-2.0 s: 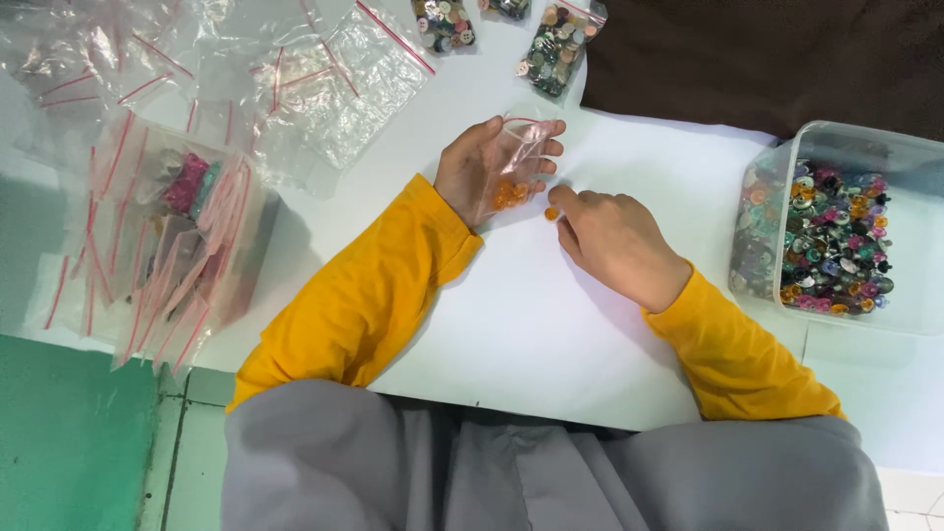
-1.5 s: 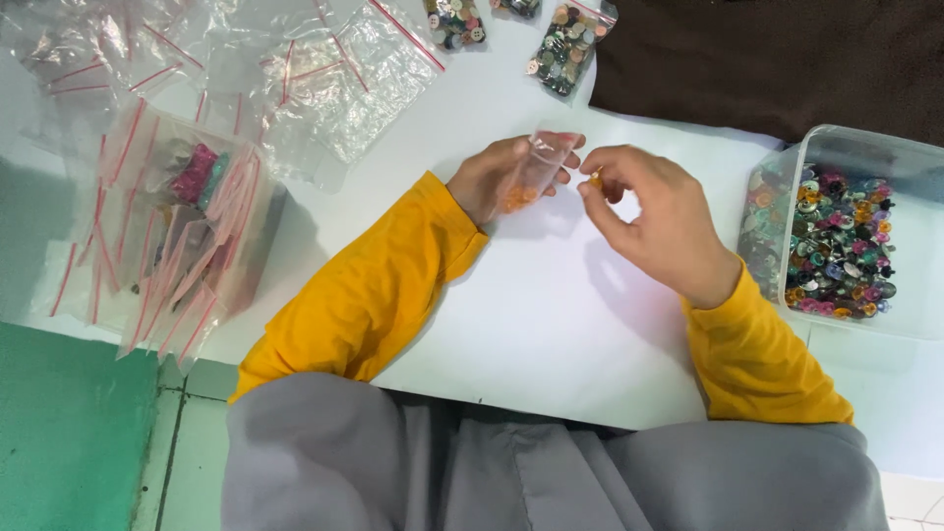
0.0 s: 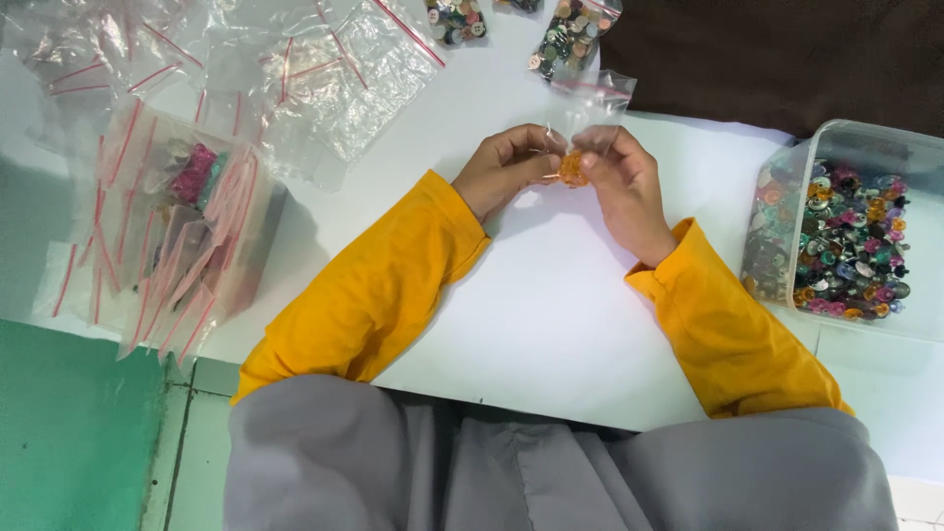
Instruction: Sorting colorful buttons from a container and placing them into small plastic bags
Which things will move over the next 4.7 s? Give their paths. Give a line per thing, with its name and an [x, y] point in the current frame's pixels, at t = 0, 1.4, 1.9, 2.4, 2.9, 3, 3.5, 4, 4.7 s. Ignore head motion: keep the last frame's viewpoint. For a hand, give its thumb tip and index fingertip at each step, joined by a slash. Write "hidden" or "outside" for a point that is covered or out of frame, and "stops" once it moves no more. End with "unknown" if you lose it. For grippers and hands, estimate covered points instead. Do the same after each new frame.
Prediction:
small zip bag of orange buttons: [586, 130] [587, 113] [582, 115] [588, 116] [588, 108] [594, 104] [593, 110] [613, 132] [598, 123]
left hand: [560, 162]/[563, 150] [554, 150]/[561, 151] [570, 168]/[570, 149] [566, 166]/[567, 148] [563, 155]/[565, 139] [558, 152]/[565, 139] [569, 166]/[570, 153] [567, 186]/[562, 174] [558, 175]/[562, 167]
right hand: [576, 154]/[574, 141] [599, 152]/[588, 140] [594, 165]/[585, 132] [569, 173]/[583, 153] [577, 164]/[585, 142] [581, 162]/[591, 137] [578, 167]/[586, 151] [570, 173]/[581, 148] [581, 167]/[590, 141]

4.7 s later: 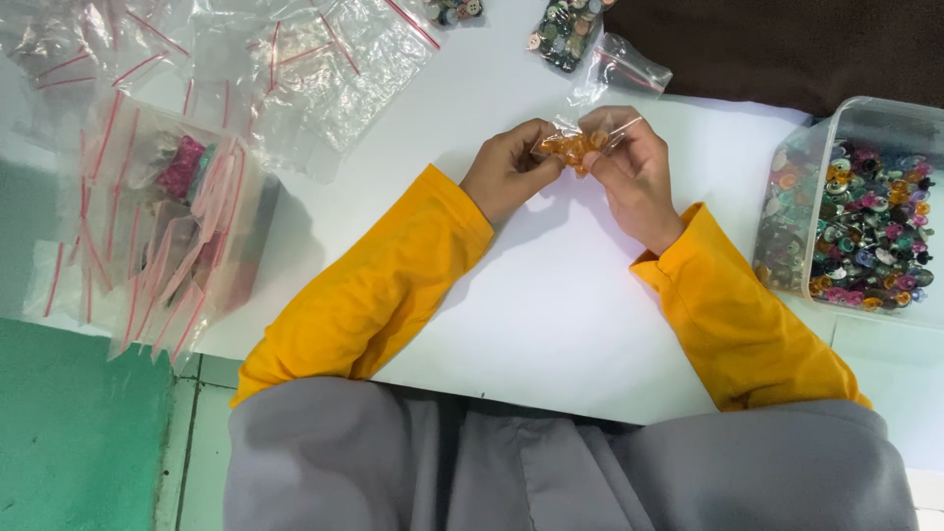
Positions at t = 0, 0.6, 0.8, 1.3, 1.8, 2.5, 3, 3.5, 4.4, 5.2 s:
small zip bag of orange buttons: [599, 106] [603, 112] [604, 111] [603, 112] [583, 107] [571, 96] [570, 95] [564, 110] [577, 99] [570, 131]
left hand: [558, 162]/[562, 153] [565, 164]/[569, 151] [569, 161]/[571, 146] [571, 163]/[572, 149] [567, 158]/[569, 150] [566, 150]/[573, 139] [574, 151]/[566, 138] [571, 153]/[560, 146] [566, 148]/[553, 130] [564, 151]/[555, 147]
right hand: [581, 153]/[590, 126] [586, 150]/[591, 125] [590, 147]/[597, 124] [589, 147]/[596, 125] [573, 156]/[595, 114] [571, 156]/[590, 114] [590, 139]/[592, 119] [590, 141]/[591, 128] [599, 143]/[601, 123] [591, 141]/[598, 143]

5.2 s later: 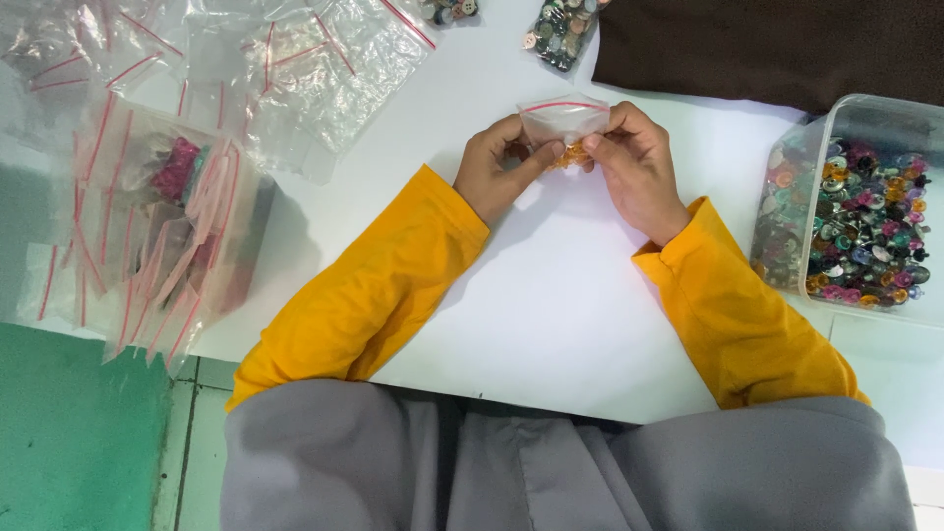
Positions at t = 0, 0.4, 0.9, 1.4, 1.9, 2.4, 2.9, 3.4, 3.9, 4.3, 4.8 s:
small zip bag of orange buttons: [565, 130] [565, 115] [561, 115] [577, 106] [581, 117] [583, 135] [596, 130] [594, 112] [576, 104] [573, 105] [576, 114]
left hand: [559, 150]/[551, 145] [561, 147]/[558, 133] [568, 146]/[564, 138] [563, 168]/[550, 157] [563, 175]/[550, 171] [561, 176]/[550, 165] [560, 171]/[558, 159] [551, 157]/[550, 142] [557, 154]/[547, 150] [560, 164]/[557, 144] [559, 167]/[554, 150]
right hand: [586, 139]/[593, 141] [591, 126]/[596, 139] [572, 140]/[574, 133] [579, 136]/[578, 130] [562, 156]/[562, 151] [567, 152]/[566, 157] [565, 140]/[577, 157] [584, 133]/[588, 123] [576, 140]/[574, 124] stops

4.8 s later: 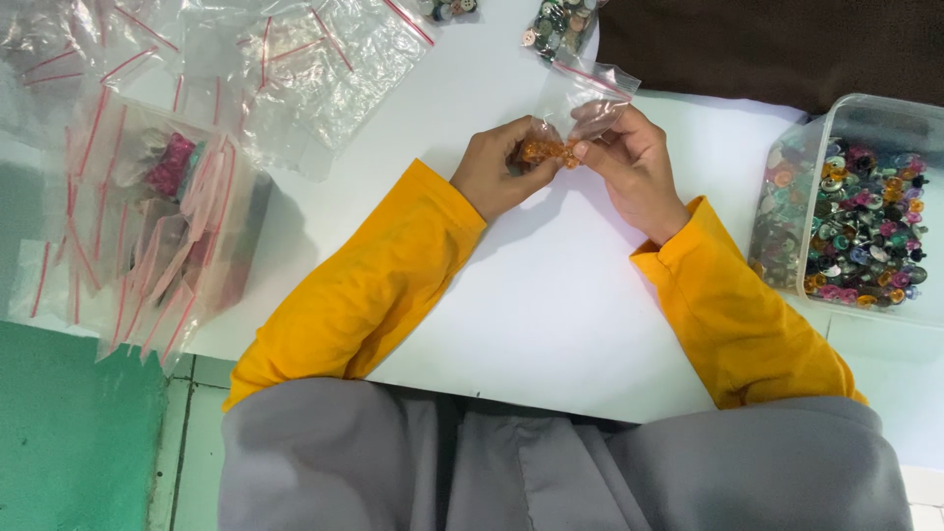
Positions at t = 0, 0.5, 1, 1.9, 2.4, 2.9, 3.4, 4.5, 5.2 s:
small zip bag of orange buttons: [575, 112] [569, 111] [557, 105] [560, 123] [564, 126] [574, 120] [563, 122] [568, 151] [555, 166]
left hand: [558, 165]/[554, 148] [559, 152]/[561, 142] [559, 146]/[562, 136] [558, 152]/[554, 139] [570, 168]/[562, 132] [562, 150]/[560, 124] [557, 147]/[551, 147] [544, 165]/[559, 149] [542, 124]/[541, 139]
right hand: [574, 144]/[579, 118] [581, 138]/[582, 114] [575, 156]/[579, 104] [569, 150]/[574, 133] [581, 140]/[583, 132] [580, 142]/[583, 131] [576, 143]/[580, 131] [602, 125]/[598, 120] [587, 131]/[596, 134]

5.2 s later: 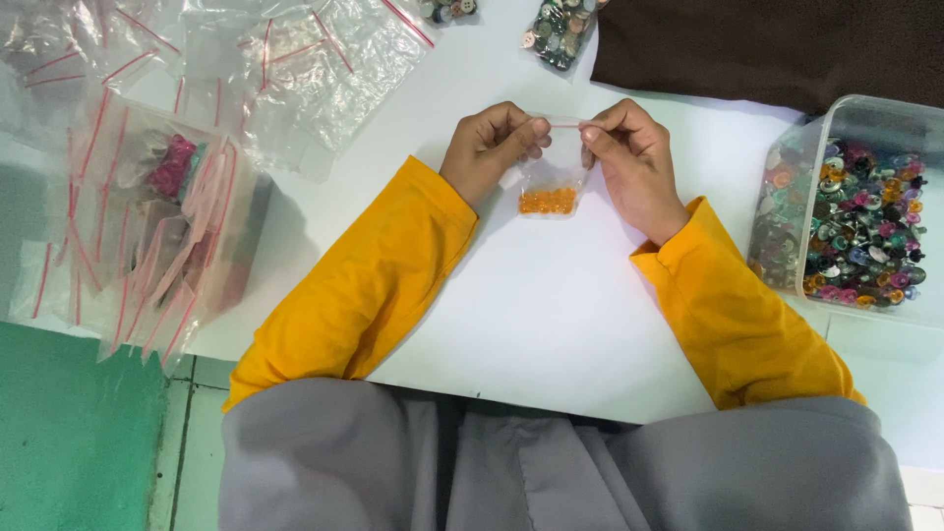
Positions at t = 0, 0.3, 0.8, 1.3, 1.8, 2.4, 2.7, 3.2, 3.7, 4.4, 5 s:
small zip bag of orange buttons: [555, 167] [556, 170] [552, 181] [543, 185] [332, 161] [196, 125] [165, 131] [176, 175] [176, 175] [176, 175] hidden
left hand: [541, 125]/[540, 139] [549, 131]/[545, 137] [552, 145]/[551, 145] [537, 162]/[531, 156] [222, 254]/[173, 230] [138, 179]/[126, 179] [115, 191]/[37, 148] [393, 238]/[378, 220] [568, 223]/[574, 182] [763, 238]/[843, 153] [830, 165]/[863, 161]
right hand: [587, 132]/[596, 135] [586, 129]/[591, 133] [568, 141]/[574, 148] [537, 164]/[549, 161] [300, 175]/[256, 178] [147, 146]/[141, 143] [148, 121]/[68, 102] [391, 209]/[379, 192] [610, 241]/[611, 219] [800, 268]/[855, 171] [916, 194]/[923, 175]

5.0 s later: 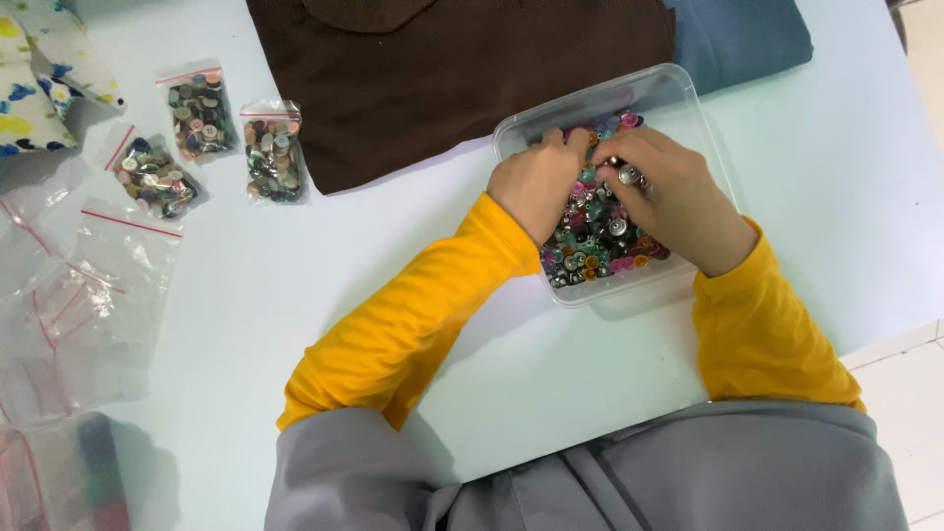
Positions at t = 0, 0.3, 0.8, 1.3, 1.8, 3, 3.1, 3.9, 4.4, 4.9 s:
left hand: [550, 165]/[571, 151] [570, 172]/[601, 119] [547, 180]/[566, 182] [602, 245]/[574, 165] [558, 152]/[568, 144] [551, 178]/[563, 160] [556, 158]/[567, 146] [550, 180]/[572, 151] [552, 191]/[566, 169] [573, 204]/[565, 160]
right hand: [604, 173]/[597, 158] [622, 157]/[600, 155] [594, 221]/[579, 172] [601, 174]/[605, 137] [611, 166]/[609, 124] [597, 231]/[584, 150] [591, 216]/[585, 143] [637, 170]/[601, 133] [590, 195]/[581, 205] [618, 157]/[605, 145]

